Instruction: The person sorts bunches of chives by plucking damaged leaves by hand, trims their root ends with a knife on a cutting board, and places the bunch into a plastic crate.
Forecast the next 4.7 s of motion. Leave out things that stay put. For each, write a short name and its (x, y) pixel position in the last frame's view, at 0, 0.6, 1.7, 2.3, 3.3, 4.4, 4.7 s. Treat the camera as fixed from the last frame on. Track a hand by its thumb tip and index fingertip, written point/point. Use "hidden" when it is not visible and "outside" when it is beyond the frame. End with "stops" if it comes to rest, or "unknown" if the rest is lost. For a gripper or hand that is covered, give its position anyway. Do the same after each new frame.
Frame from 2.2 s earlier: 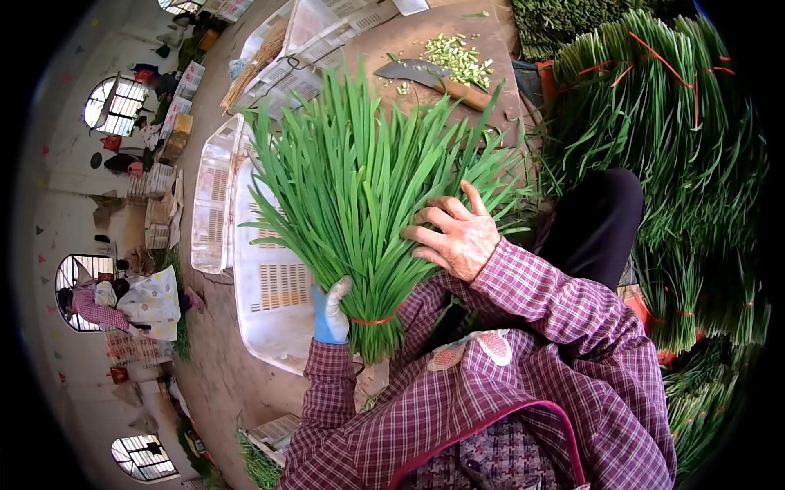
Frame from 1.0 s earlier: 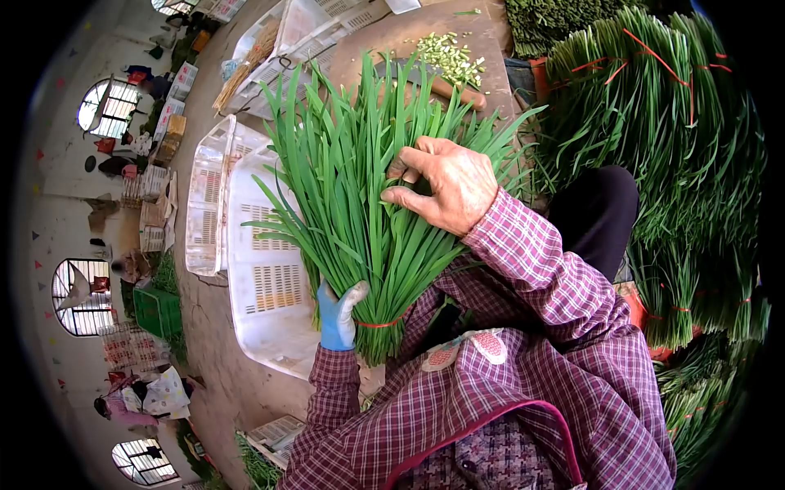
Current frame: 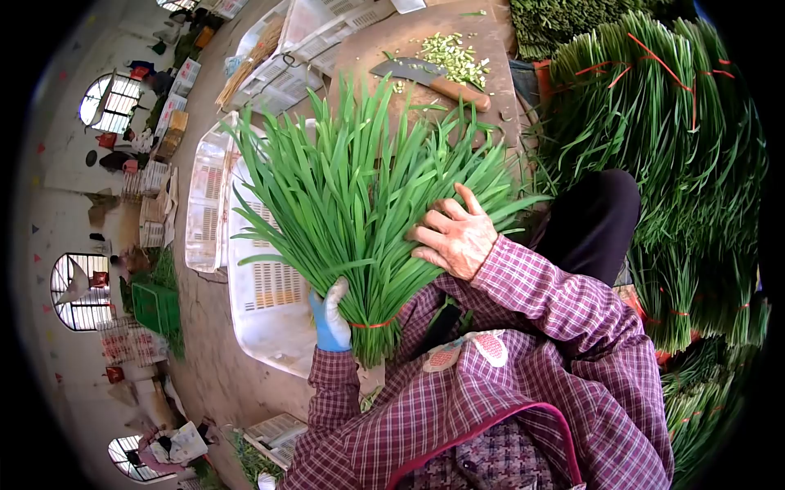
right hand: (417, 254)/(419, 236) (411, 226)/(400, 207) (384, 185)/(385, 165) (381, 189)/(381, 167) (379, 187)/(386, 157) (421, 128)/(428, 118) (412, 153)/(408, 136)

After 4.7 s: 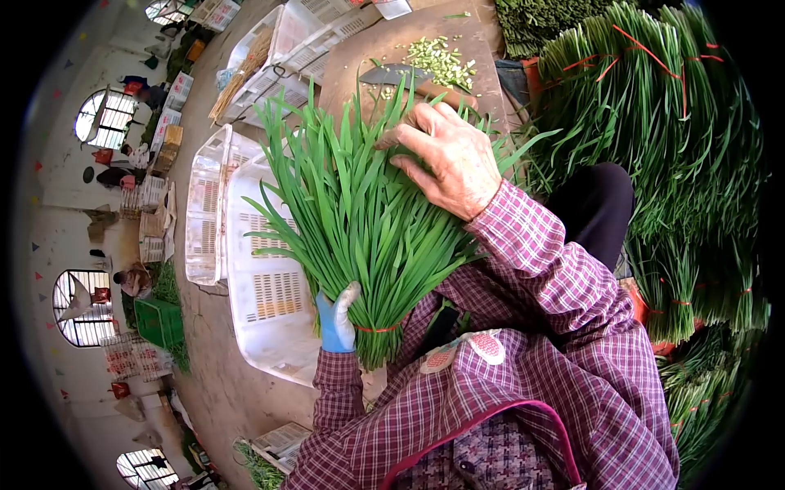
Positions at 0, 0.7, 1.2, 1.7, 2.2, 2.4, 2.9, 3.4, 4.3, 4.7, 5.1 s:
bunch of chives with red band: (368, 227) (368, 225) (369, 224) (374, 228) (374, 227) (373, 226) (373, 229) (377, 227) (384, 228) stops
left hand: (347, 287)/(339, 269) (348, 290)/(334, 274) (349, 289)/(333, 274) (356, 298)/(342, 280) (361, 297)/(354, 281) (360, 297)/(353, 281) (361, 294)/(356, 281) (362, 296)/(359, 283) (369, 302)/(362, 290) (368, 301)/(363, 292) (369, 295)/(365, 285)
right hand: (399, 160)/(393, 143) (398, 172)/(403, 158) (391, 176)/(402, 171) (389, 156)/(412, 119) (394, 166)/(401, 133) (398, 163)/(400, 140) (392, 159)/(395, 129) (421, 80)/(428, 90) (413, 32)/(410, 50) (390, 129)/(410, 112) (387, 127)/(388, 102)

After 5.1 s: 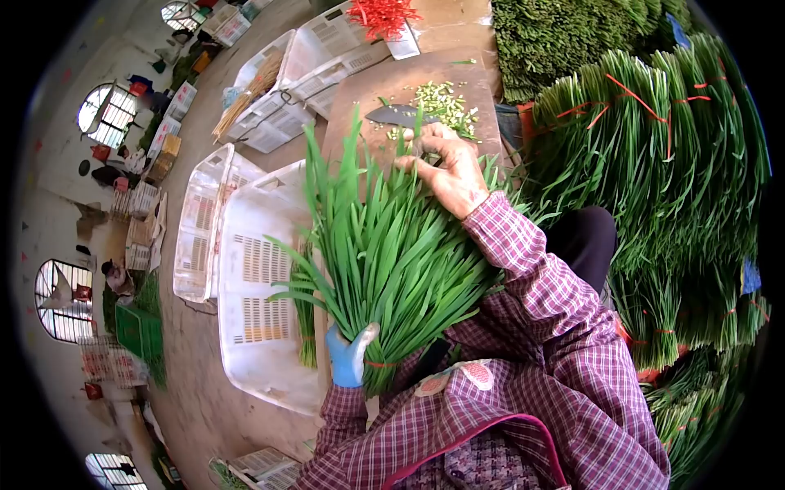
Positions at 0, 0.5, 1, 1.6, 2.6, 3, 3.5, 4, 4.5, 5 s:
bunch of chives with red band: (386, 267) (404, 262) (415, 278) (415, 274) (410, 283) (418, 267) (436, 251) (365, 259) (381, 248) (371, 264)
left hand: (368, 325)/(364, 315) (378, 322)/(372, 309) (390, 323)/(380, 313) (389, 322)/(378, 310) (398, 315)/(385, 300) (397, 314)/(384, 303) (410, 316)/(385, 304) (343, 313)/(342, 302) (366, 304)/(352, 284) (341, 313)/(332, 301)
right hand: (400, 169)/(402, 146) (433, 119)/(439, 96) (381, 228)/(371, 214) (370, 223)/(370, 211) (371, 272)/(376, 254) (408, 178)/(411, 144) (346, 277)/(358, 268) (438, 213)/(437, 182) (376, 292)/(363, 276) (411, 311)/(403, 292)

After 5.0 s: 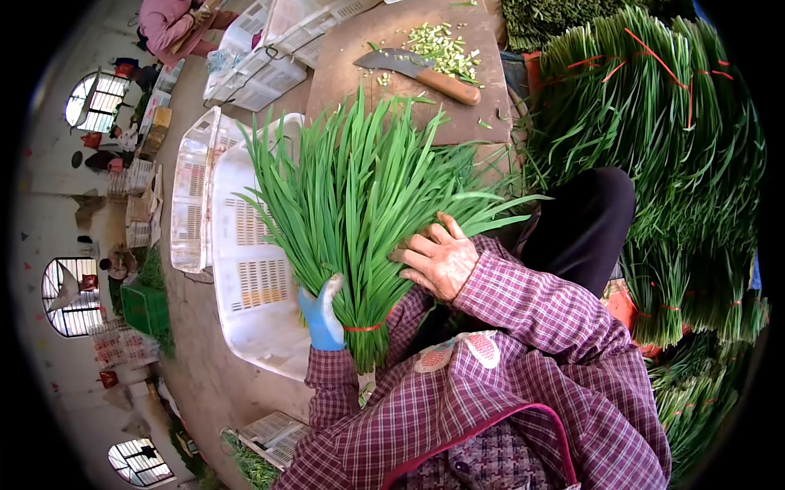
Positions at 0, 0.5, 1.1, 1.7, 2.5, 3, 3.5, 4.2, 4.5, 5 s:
bunch of chives with red band: (362, 223) (355, 231) (354, 229) (348, 237) (309, 224) (328, 214) (323, 207) (317, 212) stops
left hand: (330, 279)/(321, 266) (336, 288)/(320, 272) (335, 293)/(314, 273) (341, 292)/(326, 274) (271, 281)/(281, 260) (298, 283)/(299, 250) (317, 268)/(293, 237) (309, 271)/(280, 241) stops
right hand: (405, 275)/(396, 255) (381, 177)/(376, 165) (389, 184)/(402, 166) (365, 224)/(364, 210) (441, 205)/(444, 174) (345, 253)/(346, 214) (352, 230)/(348, 211) (375, 180)/(384, 166) (373, 175)/(385, 160) (363, 199)/(378, 186)

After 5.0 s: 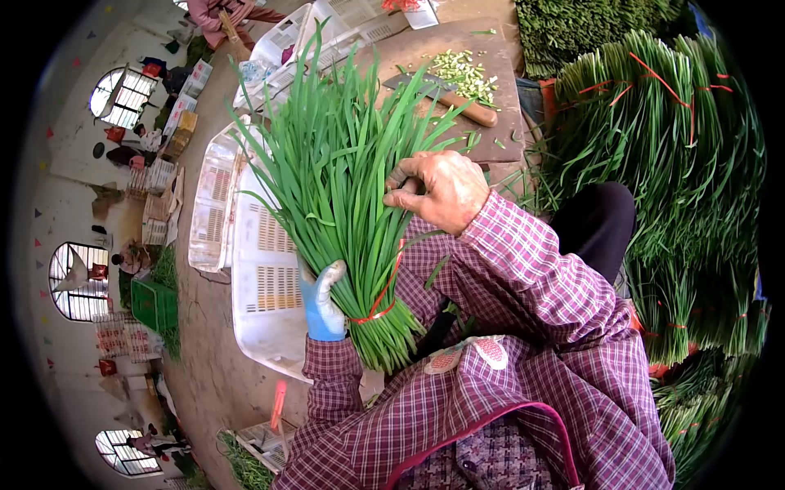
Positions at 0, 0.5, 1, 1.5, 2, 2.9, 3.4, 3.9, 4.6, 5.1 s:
bunch of chives with red band: (347, 214) (356, 208) (355, 212) (360, 210) (359, 206) (343, 220) (299, 235) (320, 233) (284, 157) (254, 178)
left hand: (334, 267)/(308, 239) (330, 274)/(301, 240) (331, 281)/(302, 243) (335, 287)/(306, 245) (339, 287)/(311, 246) (318, 275)/(297, 243) (276, 254)/(304, 232) (286, 255)/(326, 229) (255, 263)/(181, 192) (213, 168)/(222, 132)
right hand: (392, 200)/(405, 191) (448, 116)/(447, 124) (385, 173)/(394, 160) (399, 127)/(407, 111) (413, 99)/(412, 96) (398, 233)/(401, 205) (450, 177)/(447, 131) (377, 263)/(301, 222) (257, 182)/(291, 90) (278, 238)/(267, 104)

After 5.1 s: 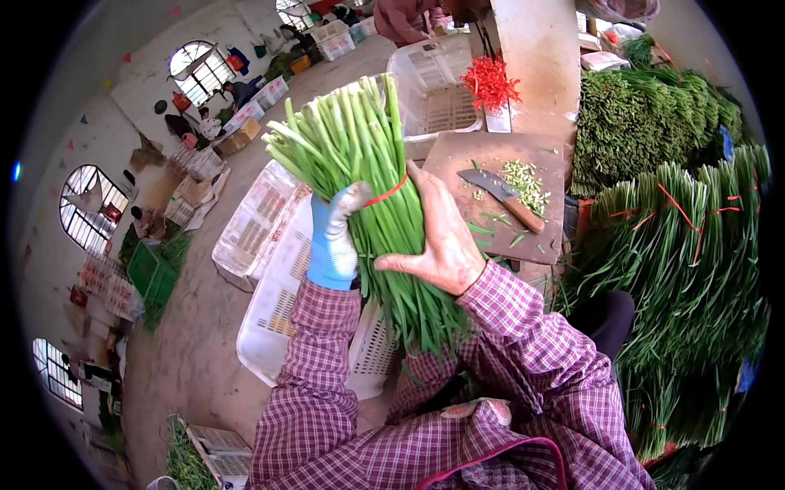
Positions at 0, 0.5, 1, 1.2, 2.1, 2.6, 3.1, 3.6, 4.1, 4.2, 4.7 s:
bunch of chives with red band: (383, 211) (322, 203) (430, 213) (432, 213) (414, 200) (413, 202) (416, 202) (417, 201) (418, 200) (417, 201) (430, 200)
knife with wooden handle: (504, 196) (504, 196) (508, 195) (520, 191) (505, 199) (498, 207) (501, 201) (498, 193) (489, 192) (494, 194) (512, 184)
left hand: (360, 188)/(364, 163) (298, 162)/(312, 151) (452, 207)/(462, 189) (457, 200)/(462, 184) (473, 209)/(461, 174) (475, 207)/(466, 177) (477, 206)/(467, 179) (475, 209)/(467, 176) (476, 207)/(468, 177) (475, 208)/(468, 178) (453, 199)/(433, 172)
right hand: (381, 264)/(417, 162) (475, 267)/(482, 251) (516, 217)/(522, 200) (525, 209)/(535, 200) (517, 247)/(521, 224) (504, 248)/(516, 229) (508, 232)/(520, 227) (508, 218)/(516, 211) (501, 213)/(506, 207) (510, 224)/(514, 215) (519, 210)/(524, 186)

